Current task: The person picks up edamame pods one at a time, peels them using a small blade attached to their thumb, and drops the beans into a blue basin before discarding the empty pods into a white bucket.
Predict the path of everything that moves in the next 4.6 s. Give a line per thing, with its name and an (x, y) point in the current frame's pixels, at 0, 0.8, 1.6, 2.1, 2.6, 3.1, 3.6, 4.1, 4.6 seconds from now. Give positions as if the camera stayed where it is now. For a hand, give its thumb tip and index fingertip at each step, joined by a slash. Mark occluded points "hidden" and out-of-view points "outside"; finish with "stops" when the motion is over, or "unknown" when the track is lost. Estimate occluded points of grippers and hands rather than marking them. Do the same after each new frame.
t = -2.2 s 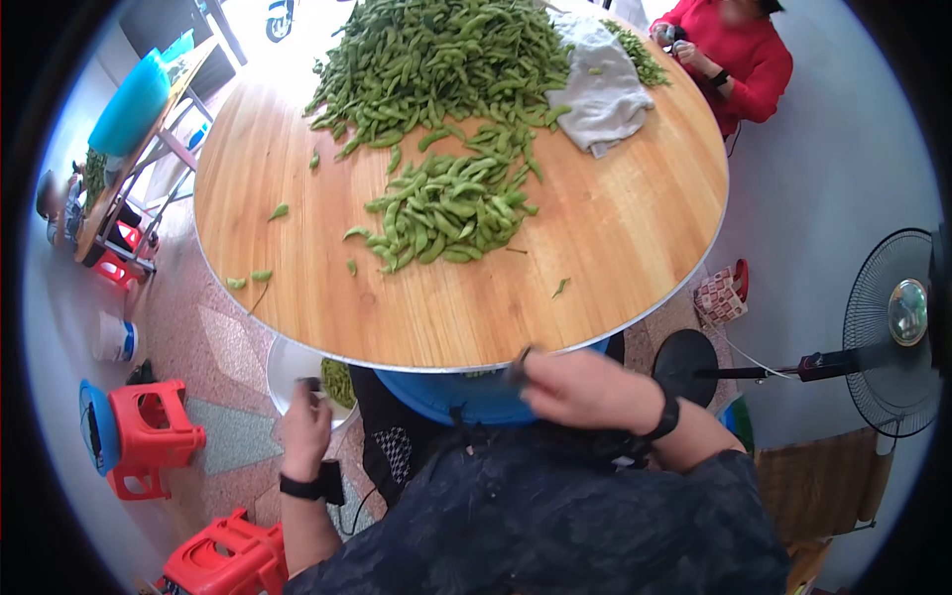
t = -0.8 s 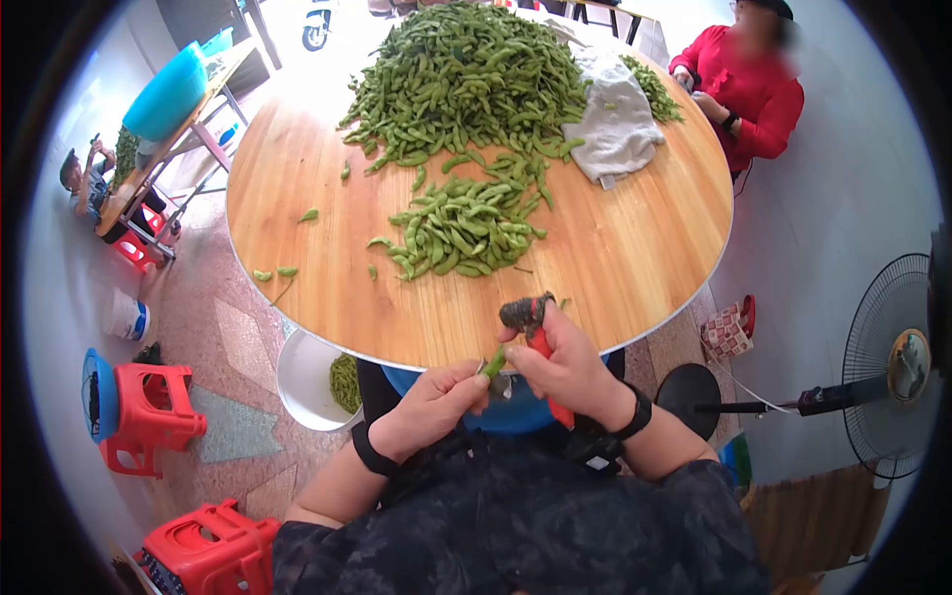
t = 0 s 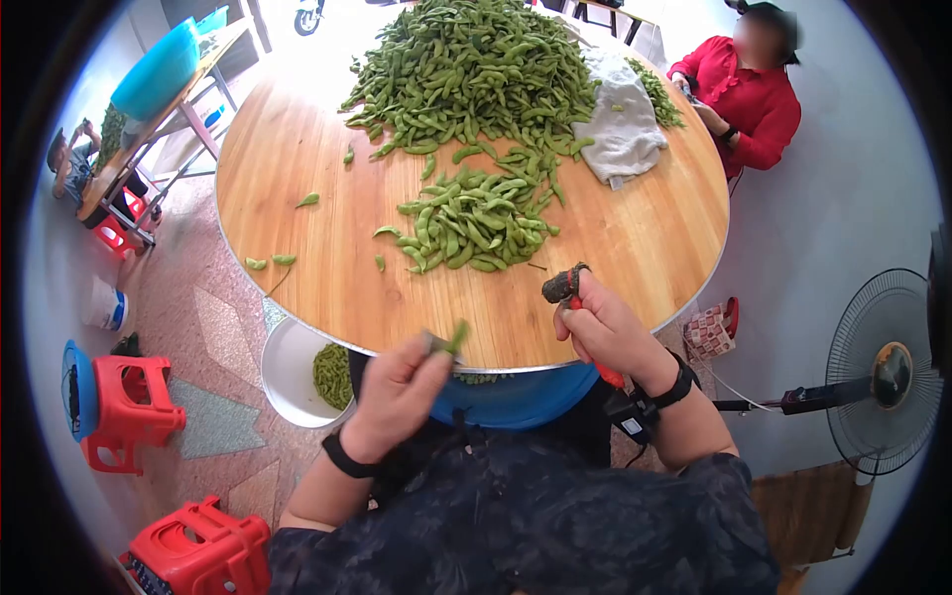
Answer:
red-handled peeling blade: (586, 330) (555, 291) (530, 403) (534, 417) (520, 441) (521, 429) (531, 423) (510, 389) (518, 382)
green edamame pod: (458, 336) (386, 269) stops
green edamame pod: hidden (511, 279) (492, 385) (499, 397) (489, 408) (490, 388) stops
left hand: (441, 356)/(446, 371) (357, 312)/(344, 272) (488, 400)/(483, 398) (493, 411)/(480, 418) (476, 409)/(472, 434) (487, 401)/(471, 404) (480, 388)/(481, 411) (490, 401)/(477, 407) (481, 394)/(488, 392)
right hand: (566, 314)/(558, 301) (541, 296)/(531, 270) (509, 391)/(510, 385) (523, 404)/(520, 401) (500, 414)/(492, 416) (499, 396)/(488, 396) (504, 395)/(495, 396) (499, 394)/(496, 379) (502, 385)/(500, 377)

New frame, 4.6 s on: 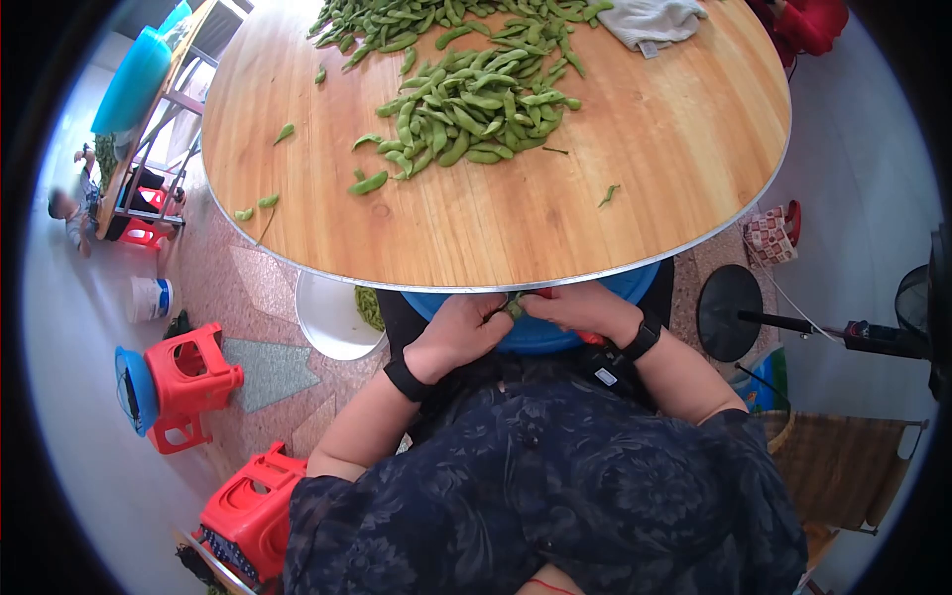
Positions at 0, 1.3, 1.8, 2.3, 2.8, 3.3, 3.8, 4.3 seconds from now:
red-handled peeling blade: (547, 297) hidden (476, 292) (556, 342) (559, 375) (560, 356) (575, 348) (575, 344)
green edamame pod: (367, 183) (360, 186) (454, 309) (511, 324) (518, 347) (518, 317) stops
left hand: (505, 314)/(516, 310) (327, 355)/(328, 338) (433, 323)/(451, 329) (494, 342)/(483, 347) (497, 342)/(504, 355) (517, 331)/(494, 323) (511, 305)/(509, 331) (510, 306)/(513, 325)
right hand: (527, 303)/(526, 292) (372, 188)/(361, 165) (472, 303)/(459, 282) (534, 325)/(535, 323) (534, 350)/(515, 348) (525, 318)/(526, 317) (533, 312)/(521, 320) (529, 303)/(527, 313)

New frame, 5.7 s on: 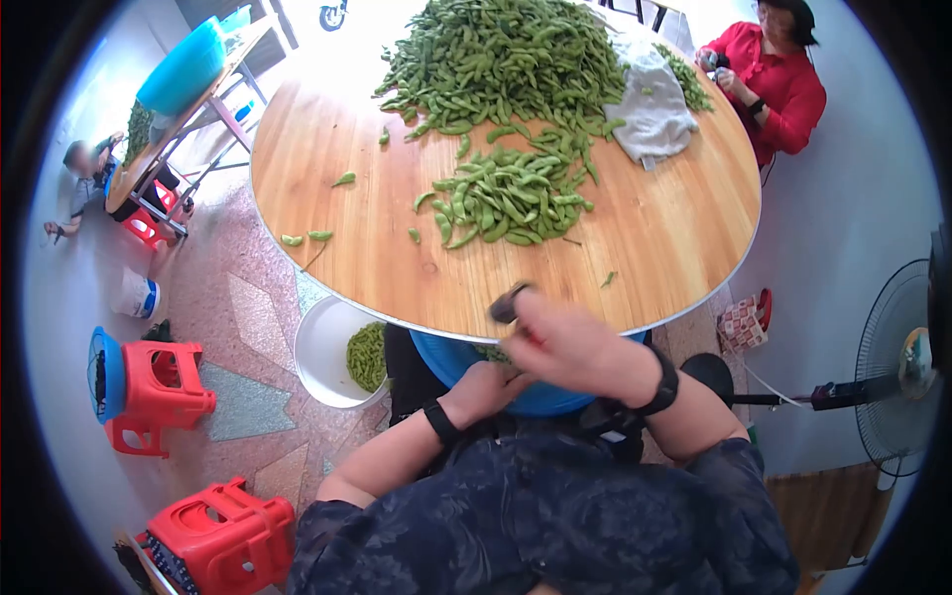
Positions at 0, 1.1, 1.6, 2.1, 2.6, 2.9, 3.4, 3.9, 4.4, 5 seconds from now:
red-handled peeling blade: (513, 315) (614, 288) (586, 352) (577, 375) (571, 410) (558, 411) (550, 387) (529, 329) (500, 255) (453, 220)
green edamame pod: hidden (538, 346) (540, 338) (536, 356) (533, 395) (524, 376) (518, 375) (515, 378) hidden hidden
left hand: (529, 382)/(526, 362) (534, 361)/(533, 380) (540, 358)/(538, 373) (532, 377)/(515, 384) (521, 409)/(511, 417) (521, 391)/(508, 392) (506, 377)/(496, 391) (508, 380)/(498, 394) (358, 375)/(342, 366) (420, 350)/(418, 336)
right hand: (510, 342)/(513, 319) (598, 305)/(590, 266) (576, 336)/(557, 323) (562, 363)/(550, 369) (552, 396)/(531, 390) (533, 381)/(525, 381) (528, 377)/(528, 364) (541, 355)/(540, 345) (500, 272)/(513, 262) (466, 230)/(451, 213)

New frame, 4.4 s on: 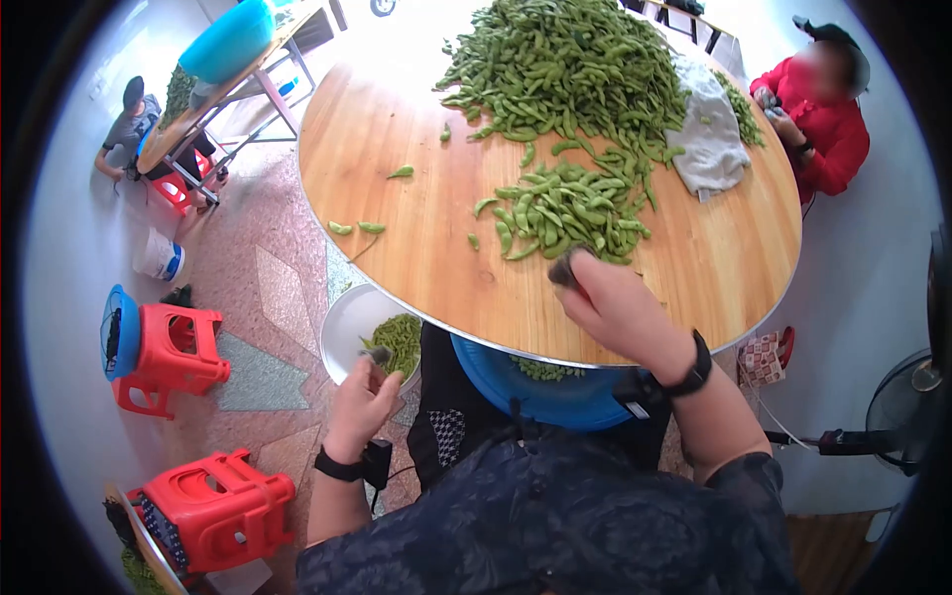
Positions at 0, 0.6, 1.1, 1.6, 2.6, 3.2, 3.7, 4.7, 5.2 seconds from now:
red-handled peeling blade: (565, 277) (519, 233) (602, 342) (618, 379) (610, 422) (561, 394) (566, 393) (577, 391) (559, 354)
green edamame pod: hidden (515, 265) (554, 314) (582, 357) (575, 376) (549, 416) (552, 392) hidden hidden
short edamame pod: (473, 241) (473, 241) (473, 241) (473, 241) (473, 241) (473, 241) (473, 241) (473, 241) (506, 287)
left hand: (397, 375)/(380, 363) (473, 361)/(471, 346) (549, 328)/(540, 342) (575, 374)/(554, 376) (574, 389)/(549, 394) (546, 416)/(527, 428) (553, 396)/(541, 403) (405, 371)/(399, 376) (468, 394)/(460, 389)
right hand: (563, 293)/(577, 284) (531, 245)/(519, 226) (581, 313)/(569, 299) (603, 365)/(594, 362) (589, 379)/(583, 384) (560, 414)/(568, 399) (564, 396)/(574, 390) (584, 414)/(584, 401) (473, 240)/(469, 229)

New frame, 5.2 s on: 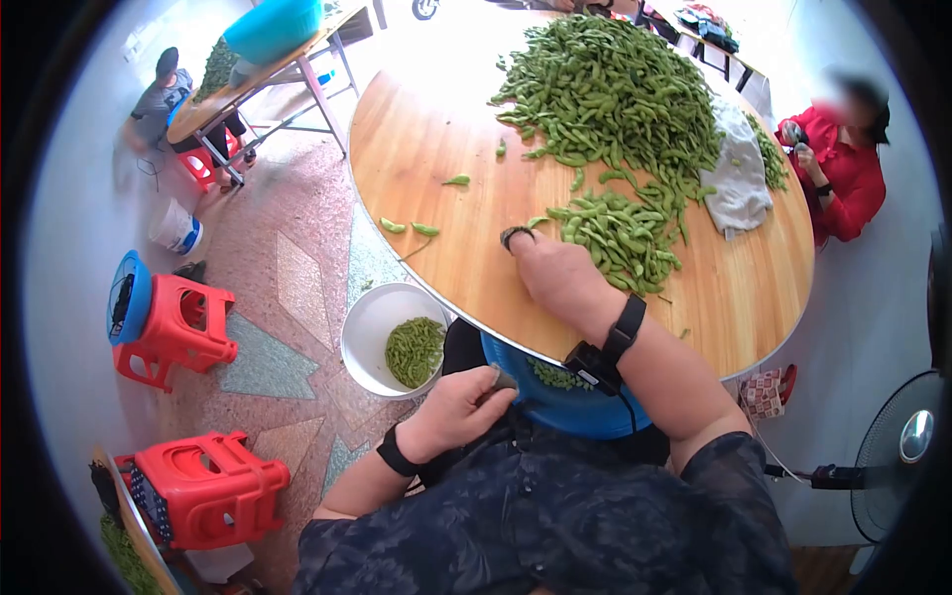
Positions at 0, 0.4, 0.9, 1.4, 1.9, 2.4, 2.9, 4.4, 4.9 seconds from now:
red-handled peeling blade: (600, 366) (591, 329) (633, 376) (631, 389) (635, 391) (647, 383) (643, 386) (648, 417) (653, 395)
short edamame pod: (552, 302) (571, 338) (593, 382) (605, 399) (608, 409) (611, 396) (610, 399) (605, 411) (571, 390)
left hand: (512, 398)/(504, 392) (554, 356)/(553, 350) (597, 392)/(596, 399) (612, 406)/(591, 412) (620, 404)/(617, 420) (618, 399)/(615, 412) (619, 401)/(607, 406) (605, 416)/(594, 417) (577, 394)/(563, 403)
right hand: (528, 255)/(525, 244) (558, 321)/(556, 296) (628, 387)/(628, 387) (630, 406)/(631, 394) (634, 411)/(634, 396) (637, 394)/(647, 390) (637, 398)/(646, 393) (625, 405)/(619, 401) (638, 399)/(643, 386)

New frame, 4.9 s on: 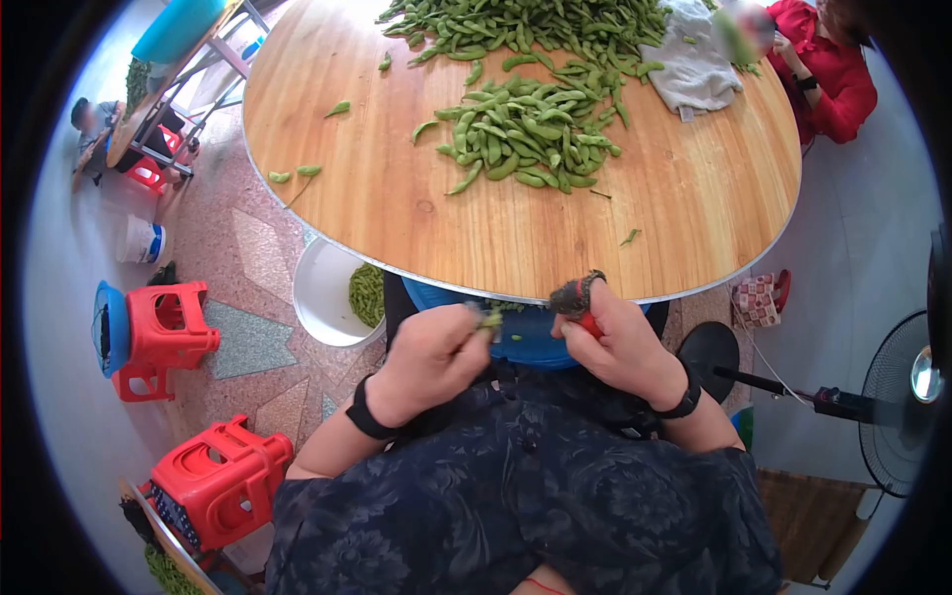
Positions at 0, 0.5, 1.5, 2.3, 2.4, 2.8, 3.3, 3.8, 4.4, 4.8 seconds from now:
red-handled peeling blade: (588, 321) (610, 250) (636, 134) (665, 258) (675, 225) (642, 248) (606, 284) (604, 288) (594, 301) (608, 323)
short edamame pod: hidden hidden hidden (592, 261) (579, 249) (570, 248) (573, 276) (577, 289) (572, 314) (571, 332)
blue plastic basin: (524, 327) (524, 329) (562, 353) stops
left hand: (481, 329)/(465, 341) (436, 319)/(410, 299) (314, 388)/(316, 357) (578, 258)/(583, 282) (563, 251)/(572, 268) (560, 255)/(571, 265) (564, 287)/(551, 300) (571, 299)/(554, 310) (563, 305)/(574, 316) (559, 329)/(564, 348)
right hand: (567, 328)/(573, 310) (609, 350)/(610, 328) (631, 148)/(643, 135) (649, 265)/(641, 240) (657, 228)/(643, 213) (627, 254)/(623, 227) (598, 290)/(585, 275) (592, 295)/(575, 276) (582, 313)/(573, 297) (584, 324)/(571, 314)

